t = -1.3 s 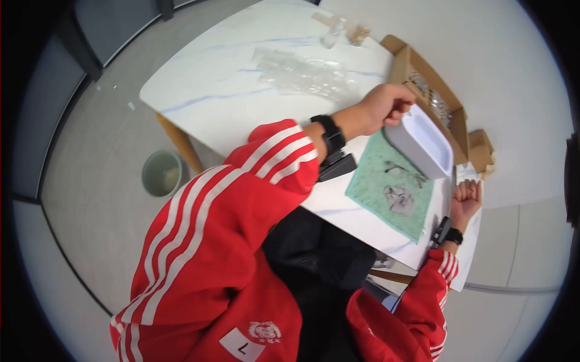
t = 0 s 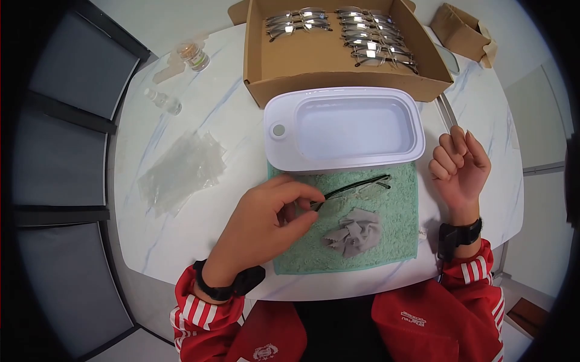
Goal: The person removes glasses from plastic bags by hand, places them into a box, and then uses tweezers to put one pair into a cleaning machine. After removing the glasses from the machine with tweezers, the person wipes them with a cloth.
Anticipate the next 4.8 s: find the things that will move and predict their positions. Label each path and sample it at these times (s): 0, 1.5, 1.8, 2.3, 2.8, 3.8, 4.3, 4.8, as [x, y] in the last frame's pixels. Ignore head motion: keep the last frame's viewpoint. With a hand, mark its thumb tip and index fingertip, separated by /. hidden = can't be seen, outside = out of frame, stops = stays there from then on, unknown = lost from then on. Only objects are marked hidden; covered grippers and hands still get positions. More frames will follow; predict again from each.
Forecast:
rimless glasses with black arms: [353, 191] [370, 162] [376, 200] [372, 161] [367, 133] [321, 261] [328, 234] [336, 230]
small gray wiping cloth: [353, 232] [353, 232] [353, 232] [353, 232] [353, 232] [367, 231] [393, 198] [421, 169]
left hand: [309, 216]/[316, 201] [325, 222]/[319, 217] [322, 230]/[316, 228] [295, 184]/[311, 200] [300, 210]/[285, 143] [315, 212]/[310, 207] [309, 240]/[306, 233] [310, 238]/[304, 234]
right hand: [467, 133]/[465, 153] [432, 189]/[398, 178] [430, 177]/[405, 161] [436, 166]/[416, 177] [431, 148]/[413, 159] [387, 226]/[384, 220] [414, 198]/[412, 192] [437, 175]/[441, 173]

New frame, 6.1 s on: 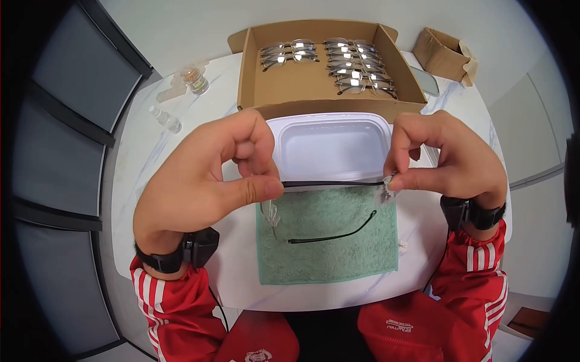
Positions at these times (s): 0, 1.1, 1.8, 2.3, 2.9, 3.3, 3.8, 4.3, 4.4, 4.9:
rimless glasses with black arms: [285, 212] [314, 239] [293, 241] [311, 242] [275, 240] [243, 241] [299, 242] [260, 251] [248, 254] [258, 257]
small gray wiping cloth: [387, 190] [339, 216] [366, 208] [333, 214] [352, 209] [363, 202] [330, 211] [356, 205] [363, 199] [341, 227]
left hand: [282, 198]/[261, 168] [331, 225]/[305, 195] [277, 197]/[245, 175] [314, 215]/[294, 192] [263, 182]/[229, 164] [217, 163]/[184, 151] [302, 211]/[291, 183] [240, 194]/[207, 167] [233, 197]/[200, 169] [276, 226]/[266, 202]
right hand: [395, 189]/[412, 172] [353, 215]/[352, 204] [386, 209]/[392, 193] [351, 212]/[356, 197] [364, 213]/[376, 194] [373, 204]/[383, 189] [342, 211]/[362, 197] [372, 209]/[384, 197] [379, 207]/[390, 194] [353, 235]/[347, 224]

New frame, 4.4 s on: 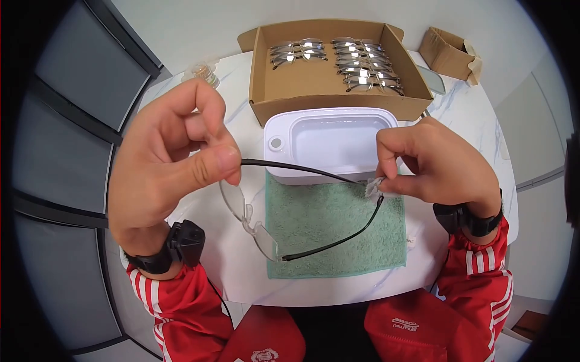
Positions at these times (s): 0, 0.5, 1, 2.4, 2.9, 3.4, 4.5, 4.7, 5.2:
rimless glasses with black arms: [258, 222] [267, 235] [312, 206] [321, 132] [321, 145] [322, 161] [258, 153] [258, 177] [310, 259]
small gray wiping cloth: [373, 188] [352, 217] [346, 200] [346, 200] [346, 200] [346, 200] [339, 199] [340, 197] [336, 189]
left hand: [247, 159]/[215, 134] [288, 201]/[278, 176] [285, 155]/[298, 139] [233, 129]/[257, 149] [261, 140]/[276, 169] [276, 172]/[285, 178] [303, 181]/[305, 214] [310, 169]/[316, 198] [334, 226]/[338, 239]
right hand: [390, 189]/[401, 174] [365, 215]/[359, 204] [343, 180]/[339, 169] [408, 156]/[393, 169] [395, 166]/[384, 172] [386, 178]/[386, 179] [362, 187]/[358, 179] [363, 186]/[361, 178] [362, 208]/[346, 184]

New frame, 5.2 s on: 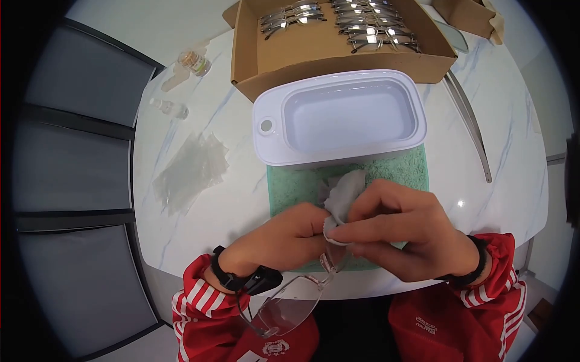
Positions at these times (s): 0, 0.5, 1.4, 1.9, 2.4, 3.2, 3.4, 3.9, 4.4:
rimless glasses with black arms: [317, 276] [298, 250] [302, 253] [280, 176] [307, 244] [338, 225] [336, 221] [308, 234] [334, 211]
small gray wiping cloth: [343, 199] [334, 195] [335, 191] [342, 189] [348, 198] [340, 203] [337, 202] [344, 206] [358, 204]
left hand: [340, 243]/[346, 252] [320, 234]/[336, 230] [329, 226]/[332, 241] [332, 212]/[340, 236] [333, 219]/[338, 233] [301, 193]/[310, 187] [290, 202]/[297, 199] [292, 237]/[280, 208] [279, 255]/[270, 231]
right hand: [364, 241]/[344, 228] [363, 241]/[323, 221] [350, 246]/[331, 215] [362, 218]/[360, 211] [375, 199]/[379, 196] [370, 203]/[373, 200] [373, 203]/[377, 200] [378, 203]/[380, 199] [394, 193]/[396, 191]

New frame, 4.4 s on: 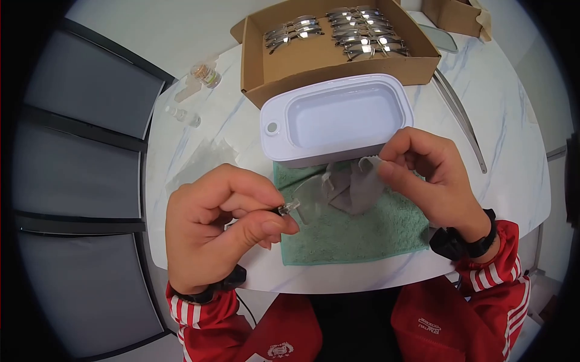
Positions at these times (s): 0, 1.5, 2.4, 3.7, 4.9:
rimless glasses with black arms: [328, 176] [316, 133] [354, 183] [326, 188] [320, 176]
small gray wiping cloth: [354, 186] [367, 172] [385, 171] [357, 180] [338, 173]
left hand: [281, 214]/[274, 197] [272, 174]/[263, 171] [322, 232]/[297, 218] [273, 169]/[271, 195] [262, 159]/[260, 190]
right hand: [385, 172]/[387, 170] [402, 150]/[401, 140] [400, 166]/[392, 146] [378, 199]/[366, 191] [387, 205]/[357, 162]

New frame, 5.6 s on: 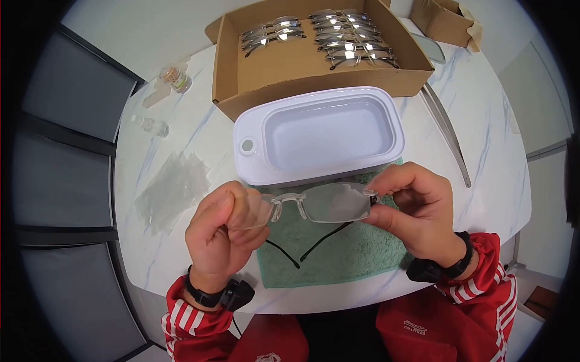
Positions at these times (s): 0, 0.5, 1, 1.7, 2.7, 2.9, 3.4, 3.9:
rimless glasses with black arms: [290, 201] [289, 199] [231, 163] [212, 141] [276, 199] [289, 222] [292, 233] [299, 221]
small gray wiping cloth: [351, 201] [354, 213] [341, 218] [346, 227] [354, 205] [365, 196] [318, 226] [328, 219]
left hand: [226, 189]/[228, 224] [228, 186]/[231, 217] [188, 177]/[191, 205] [180, 174]/[186, 203] [221, 192]/[225, 223] [238, 203]/[238, 234] [248, 205]/[247, 234] [244, 197]/[251, 227]
right hand: [368, 217]/[371, 187] [375, 212]/[365, 175] [360, 229]/[348, 194] [356, 252]/[343, 231] [389, 214]/[395, 208] [402, 204]/[406, 196] [351, 248]/[333, 232] [354, 249]/[335, 225]

